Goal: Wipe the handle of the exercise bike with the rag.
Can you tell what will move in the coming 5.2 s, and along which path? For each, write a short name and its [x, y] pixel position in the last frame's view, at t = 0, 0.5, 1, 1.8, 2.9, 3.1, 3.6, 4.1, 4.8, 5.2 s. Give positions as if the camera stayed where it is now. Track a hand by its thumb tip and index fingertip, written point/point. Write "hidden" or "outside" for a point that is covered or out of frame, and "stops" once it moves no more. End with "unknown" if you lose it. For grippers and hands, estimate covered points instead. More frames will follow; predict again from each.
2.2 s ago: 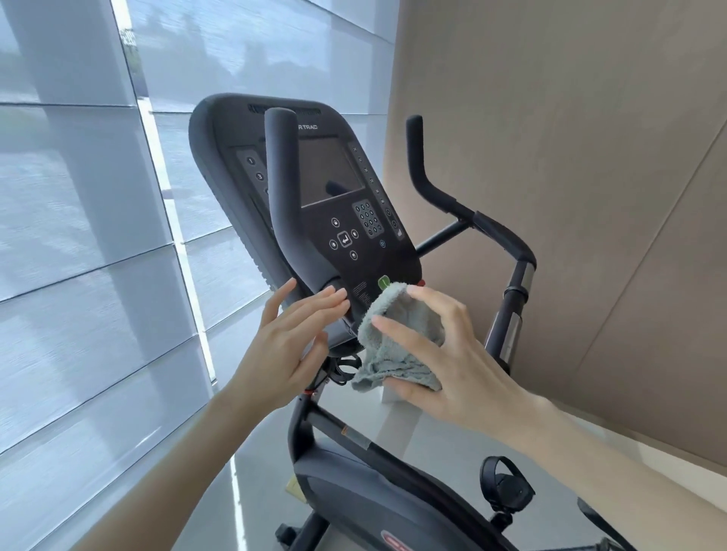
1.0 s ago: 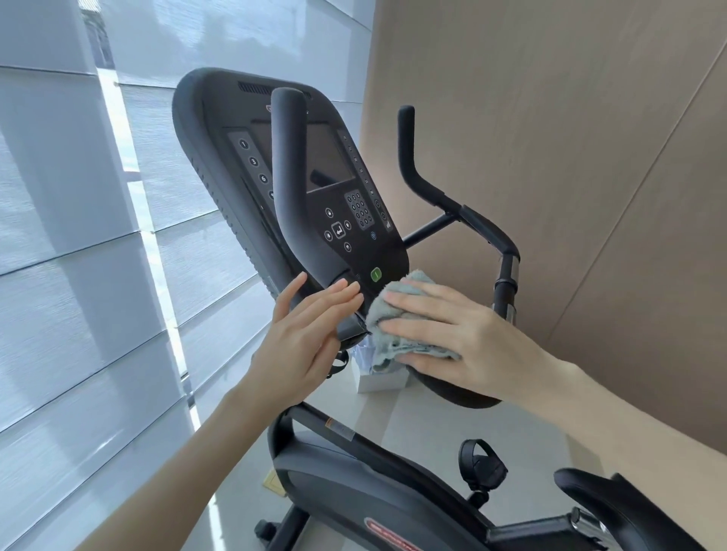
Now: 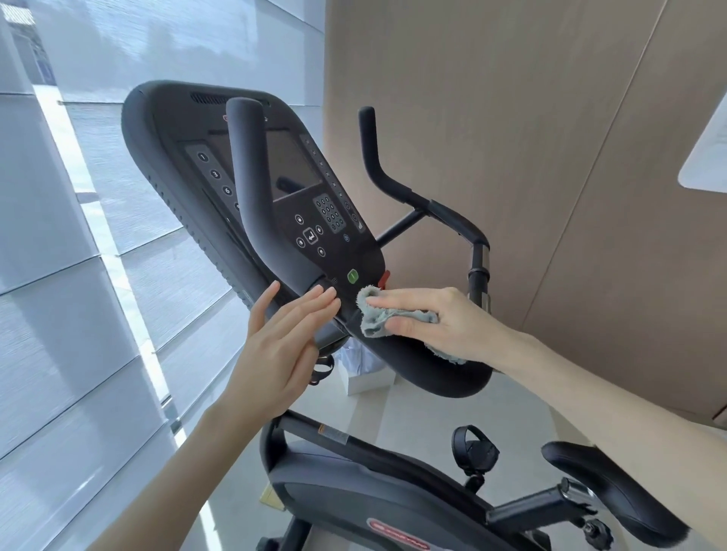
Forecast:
grey-green rag: [395, 317] [393, 306] [441, 371] [429, 330] [471, 334] [473, 298] [468, 342] [467, 365] [480, 364] [480, 313]
left hand: [301, 331]/[332, 306] [310, 329]/[334, 304] [311, 333]/[331, 303] [351, 353]/[365, 324] [360, 362]/[367, 328] [407, 399]/[406, 369] [441, 434]/[428, 398] [443, 437]/[422, 394] [445, 427]/[420, 384] [426, 417]/[404, 375]
right hand: [386, 322]/[369, 294] [383, 311]/[366, 286] [442, 407]/[418, 382] [423, 345]/[404, 319] [452, 331]/[427, 322] [452, 282]/[427, 273] [469, 345]/[443, 337] [465, 393]/[449, 394] [481, 384]/[468, 378] [480, 318]/[454, 295]

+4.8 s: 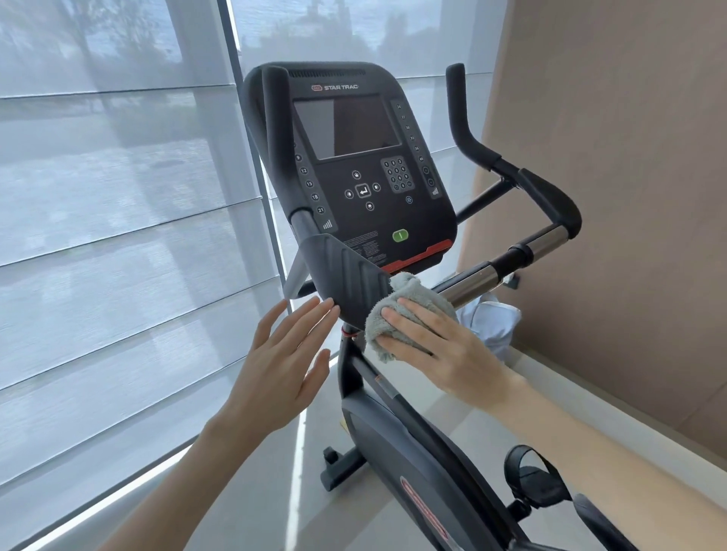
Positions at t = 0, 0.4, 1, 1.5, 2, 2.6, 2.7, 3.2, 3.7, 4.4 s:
grey-green rag: [407, 316] [381, 254] [396, 307] [344, 254] [397, 307] [445, 288] [442, 286] [471, 270] [497, 262] [474, 295]
left hand: [327, 342]/[333, 308] [311, 326]/[320, 294] [310, 324]/[322, 292] [310, 323]/[320, 293] [308, 320]/[324, 296] [420, 337]/[415, 312] [420, 338]/[412, 314] [420, 332]/[412, 312] [422, 329]/[414, 313] [418, 337]/[411, 310]
right hand: [405, 336]/[382, 321] [375, 257]/[359, 231] [397, 319]/[375, 301] [332, 258]/[314, 244] [390, 334]/[373, 312] [441, 282]/[423, 281] [434, 279]/[421, 284] [464, 262]/[453, 273] [496, 262]/[480, 264] [454, 316]/[453, 288]

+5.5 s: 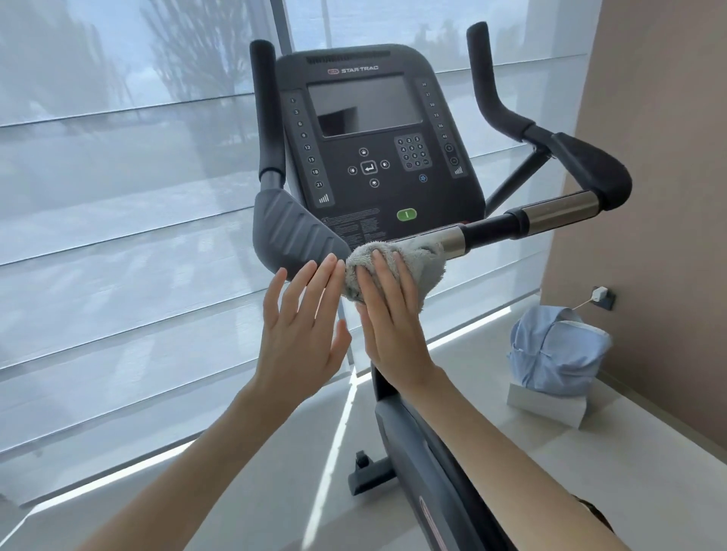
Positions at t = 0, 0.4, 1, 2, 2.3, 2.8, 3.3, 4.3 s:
grey-green rag: [393, 272] [450, 230] [421, 237] [488, 219] [465, 221] [474, 242] [452, 245] [432, 232]
left hand: [337, 309]/[332, 262] [331, 299]/[337, 259] [331, 284]/[337, 263] [410, 279]/[398, 249] [409, 276]/[397, 250] [409, 276]/[400, 249] [388, 286]/[380, 254] [335, 294]/[335, 263]
right hand: [359, 293]/[364, 261] [427, 239]/[421, 223] [413, 222]/[410, 236] [472, 234]/[460, 220] [452, 206]/[453, 224] [449, 261]/[443, 236] [425, 264]/[421, 236] [401, 222]/[423, 236]

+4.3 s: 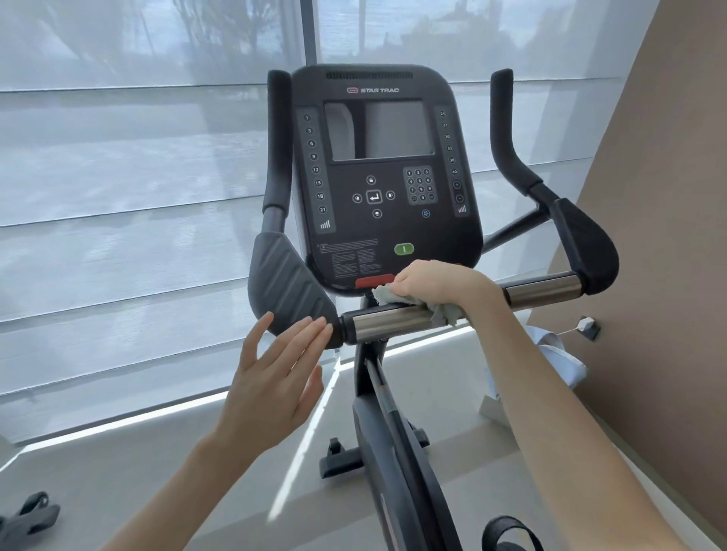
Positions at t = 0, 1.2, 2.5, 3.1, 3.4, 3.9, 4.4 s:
grey-green rag: [418, 300] [381, 329] [470, 294] [353, 302] [277, 273] [312, 312] [394, 319]
left hand: [317, 358]/[321, 324] [309, 358]/[322, 326] [313, 362]/[322, 327] [266, 360]/[269, 322] [235, 354]/[231, 313] [238, 357]/[234, 315] [311, 370]/[303, 323]
right hand: [391, 285]/[410, 302] [344, 346]/[347, 312] [442, 290]/[435, 286] [333, 299]/[326, 278] [243, 295]/[245, 277] [295, 337]/[281, 342] [379, 337]/[348, 339]

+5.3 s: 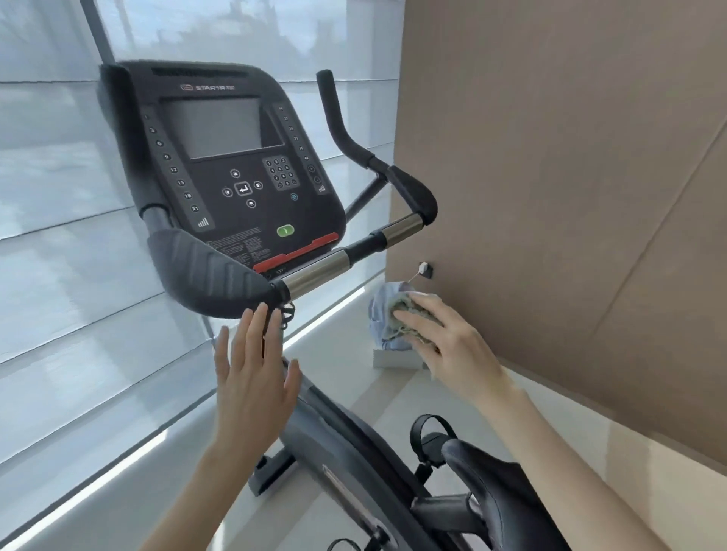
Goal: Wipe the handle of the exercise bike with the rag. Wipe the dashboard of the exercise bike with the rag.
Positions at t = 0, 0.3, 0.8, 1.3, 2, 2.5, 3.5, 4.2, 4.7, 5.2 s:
grey-green rag: [410, 317] [546, 447] outside outside outside [665, 249] [454, 174] [361, 113] [324, 78] [331, 85]
left hand: [288, 355]/[269, 315] [415, 445]/[411, 392] outside outside outside [638, 265]/[619, 254] [445, 192]/[430, 187] [375, 121]/[364, 108] [350, 116]/[333, 99] [350, 120]/[332, 101]
right hand: [409, 332]/[399, 312] [539, 470]/[536, 428] outside outside outside [668, 255]/[657, 244] [458, 176]/[447, 172] [366, 118]/[357, 108] [326, 62]/[323, 61] [334, 78]/[322, 68]

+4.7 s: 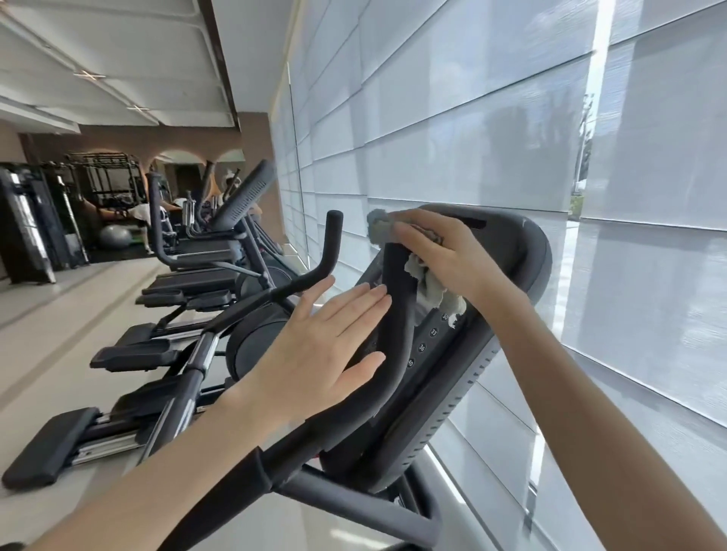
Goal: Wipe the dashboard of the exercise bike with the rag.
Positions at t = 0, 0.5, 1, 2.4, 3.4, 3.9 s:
grey-green rag: [416, 257] [417, 275] [419, 283] [418, 304] [412, 356] [413, 307]
left hand: [380, 343]/[381, 294] [377, 350]/[381, 297] [378, 352]/[381, 301] [369, 330]/[384, 271] stops
right hand: [395, 229]/[382, 227] [422, 264]/[412, 238] [418, 283]/[416, 245] [421, 320]/[417, 288] [422, 369]/[406, 340] [415, 323]/[416, 288]

